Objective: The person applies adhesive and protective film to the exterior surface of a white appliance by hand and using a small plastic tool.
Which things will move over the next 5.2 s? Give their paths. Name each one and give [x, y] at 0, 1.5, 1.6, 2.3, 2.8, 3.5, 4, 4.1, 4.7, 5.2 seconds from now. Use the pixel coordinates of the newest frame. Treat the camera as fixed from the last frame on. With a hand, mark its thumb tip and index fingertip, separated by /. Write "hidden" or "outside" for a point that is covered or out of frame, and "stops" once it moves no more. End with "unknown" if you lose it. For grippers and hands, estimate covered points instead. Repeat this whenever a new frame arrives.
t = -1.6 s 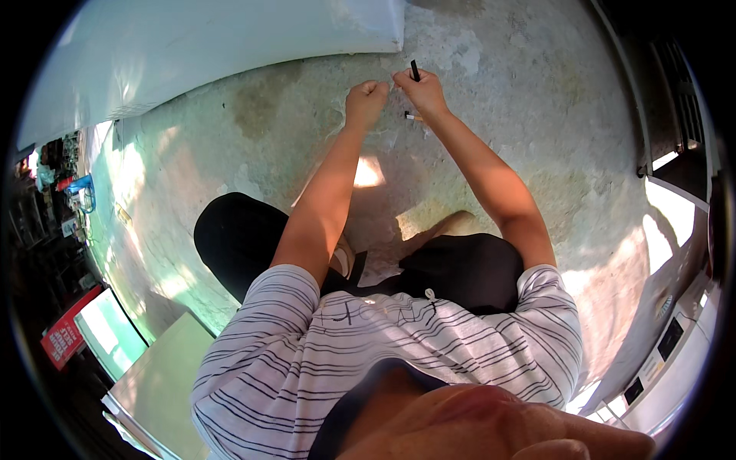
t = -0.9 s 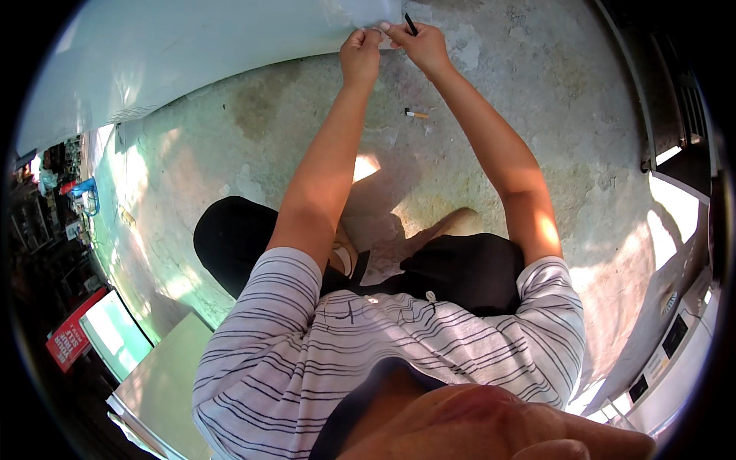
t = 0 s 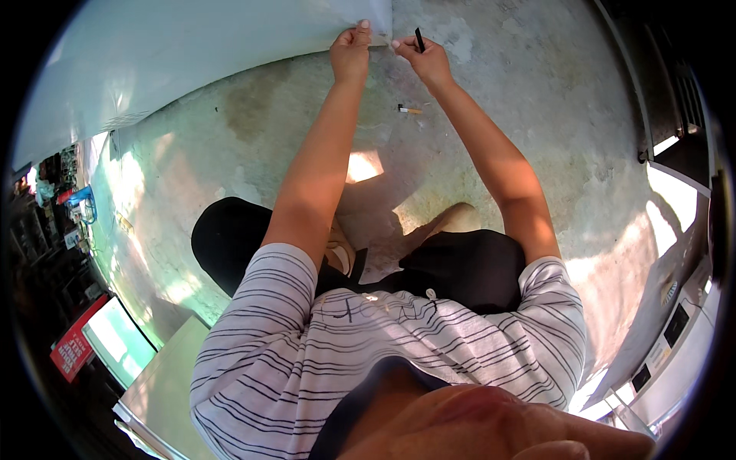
small black plastic tool: [420, 40] [388, 59] [387, 58] [389, 37] [395, 41] [401, 35] [424, 65] [421, 56] [401, 41] [399, 39]
clear protective film: [370, 33] [361, 43] [360, 43] [335, 54] [360, 50] [367, 49] [363, 53] [359, 49] [355, 49] [353, 51]
left hand: [368, 22]/[370, 32] [359, 36]/[362, 49] [356, 38]/[360, 50] [334, 55]/[343, 70] [367, 47]/[374, 52] [377, 46]/[377, 53] [377, 56]/[375, 60] [371, 43]/[366, 47] [370, 42]/[364, 42] [366, 50]/[362, 51]
right hand: [393, 42]/[396, 47] [365, 59]/[369, 71] [365, 59]/[368, 71] [360, 37]/[366, 42] [373, 49]/[379, 53] [376, 40]/[390, 46] [402, 69]/[410, 78] [399, 61]/[407, 66] [373, 44]/[379, 51] [376, 43]/[382, 51]

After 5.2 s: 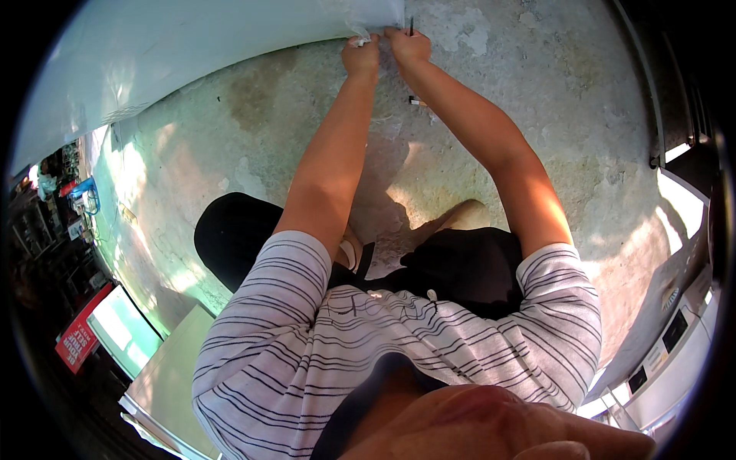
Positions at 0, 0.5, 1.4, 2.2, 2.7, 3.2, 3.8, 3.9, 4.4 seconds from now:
small black plastic tool: [412, 28] [428, 55] [417, 29] [421, 34] [414, 32] [413, 39] [411, 31] [413, 32] [418, 39]
left hand: [376, 38]/[372, 39] [386, 36]/[379, 44] [377, 30]/[373, 35] [388, 32]/[383, 34] [384, 37]/[379, 40] [391, 40]/[380, 43] [381, 36]/[369, 40] [381, 37]/[369, 40] [378, 42]/[360, 40]
right hand: [386, 31]/[393, 40] [404, 59]/[410, 63] [393, 31]/[398, 36] [394, 36]/[396, 40] [386, 37]/[394, 42] [383, 46]/[390, 51] [384, 36]/[390, 41] [385, 36]/[390, 41] [396, 46]/[405, 55]

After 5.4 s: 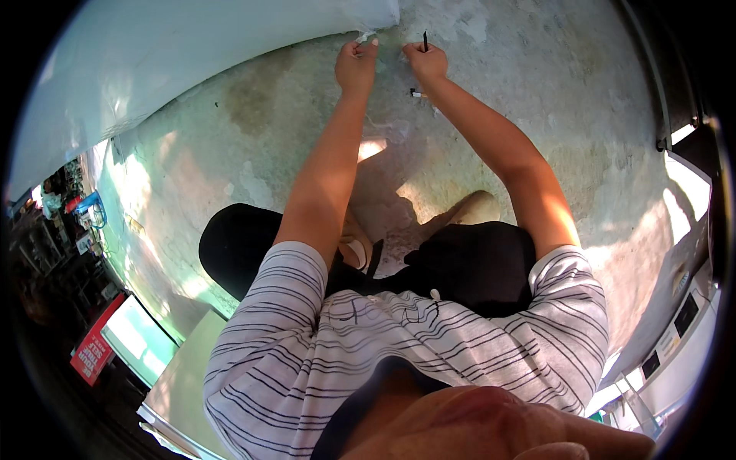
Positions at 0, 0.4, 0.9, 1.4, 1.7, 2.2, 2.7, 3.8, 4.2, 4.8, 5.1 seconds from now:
small black plastic tool: [425, 43] [407, 25] [433, 38] [410, 22] [442, 17] [413, 13] [428, 20] [425, 20] [429, 26] [410, 22] [408, 20]
left hand: [373, 43]/[361, 46] [374, 30]/[363, 34] [372, 30]/[363, 32] [372, 31]/[364, 34] [373, 32]/[366, 34] [371, 32]/[364, 33] [371, 32]/[363, 33] [372, 33]/[365, 32] [370, 35]/[363, 33] [364, 37]/[355, 33] [359, 38]/[351, 37]
right hand: [398, 45]/[405, 51] [382, 30]/[389, 36] [407, 37]/[412, 42] [401, 27]/[407, 25] [418, 18]/[420, 24] [396, 18]/[402, 26] [404, 19]/[405, 26] [394, 21]/[399, 26] [412, 8]/[412, 16] [379, 29]/[385, 32] [374, 22]/[381, 30]

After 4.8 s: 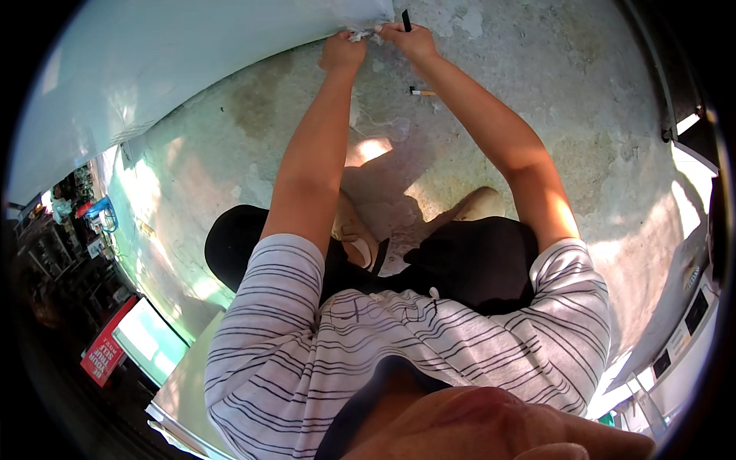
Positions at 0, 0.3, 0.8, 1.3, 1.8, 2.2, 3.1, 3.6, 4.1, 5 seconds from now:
small black plastic tool: [406, 21] [404, 18] [433, 42] [426, 44] [439, 52] [429, 46] [424, 44] [432, 49] [446, 58] [420, 53]
clear protective film: [359, 36] [356, 36] [346, 37] [357, 34] [362, 33] [358, 32] [360, 31] [366, 30] [357, 25] [351, 16]
left hand: [362, 38]/[354, 35] [357, 39]/[350, 38] [345, 50]/[339, 51] [370, 37]/[365, 37] [374, 31]/[371, 32] [355, 33]/[352, 36] [334, 34]/[350, 36] [351, 29]/[356, 25] [340, 25]/[339, 23] outside/[314, 2]
right hand: [375, 29]/[382, 32] [371, 22]/[378, 30] [413, 58]/[420, 57] [411, 58]/[412, 58] [425, 62]/[421, 62] [414, 57]/[411, 55] [404, 56]/[402, 54] [416, 61]/[411, 60] [426, 66]/[422, 66] [402, 64]/[400, 64]

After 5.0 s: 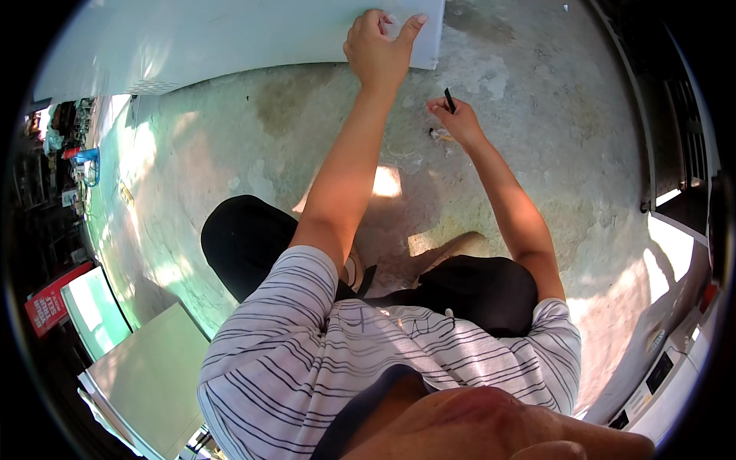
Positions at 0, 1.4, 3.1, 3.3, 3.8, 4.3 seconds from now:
small black plastic tool: [450, 101] [439, 54] [471, 136] [489, 152] [494, 158] [465, 121]
clear protective film: [403, 55] [403, 55] outside outside outside outside
left hand: [420, 23]/[389, 28] [393, 51]/[392, 55] outside outside outside outside
right hand: [432, 106]/[429, 106] [430, 38]/[404, 59] [470, 138]/[454, 129] [486, 152]/[469, 137] [493, 162]/[476, 148] [463, 129]/[447, 121]

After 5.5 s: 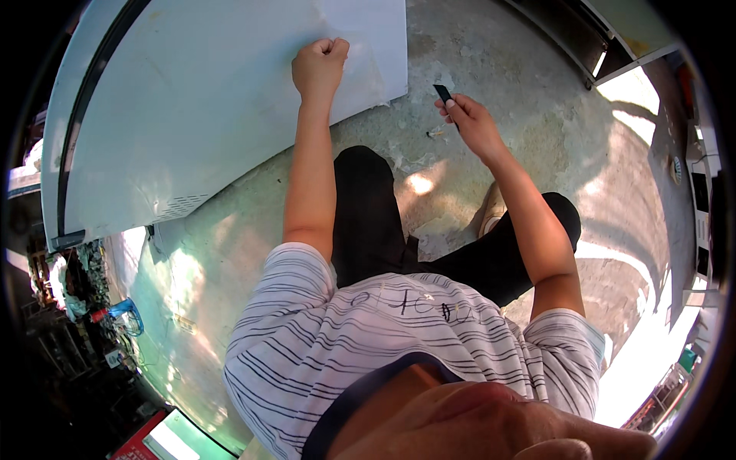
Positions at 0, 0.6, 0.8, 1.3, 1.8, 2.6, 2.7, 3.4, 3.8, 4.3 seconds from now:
small black plastic tool: [446, 99] [470, 105] [469, 110] [443, 86] [385, 39] [381, 68] [384, 63] [368, 93] [363, 114] [387, 97]
clear protective film: [344, 41] [332, 60] [333, 45] [332, 45] [348, 39] [335, 64] [337, 64] [337, 71] [336, 66] [330, 67]
left hand: [343, 43]/[341, 59] [336, 63]/[332, 74] [356, 34]/[350, 54] [349, 45]/[349, 60] [357, 47]/[351, 61] [339, 73]/[330, 91] [341, 73]/[332, 91] [355, 75]/[331, 95] [350, 68]/[343, 76] [346, 81]/[333, 89]
right hand: [448, 102]/[437, 105] [472, 106]/[461, 108] [470, 111]/[459, 113] [438, 91]/[434, 95] [355, 37]/[364, 48] [367, 53]/[359, 67] [370, 48]/[363, 63] [350, 81]/[349, 91] [387, 78]/[366, 89] [373, 81]/[374, 90]

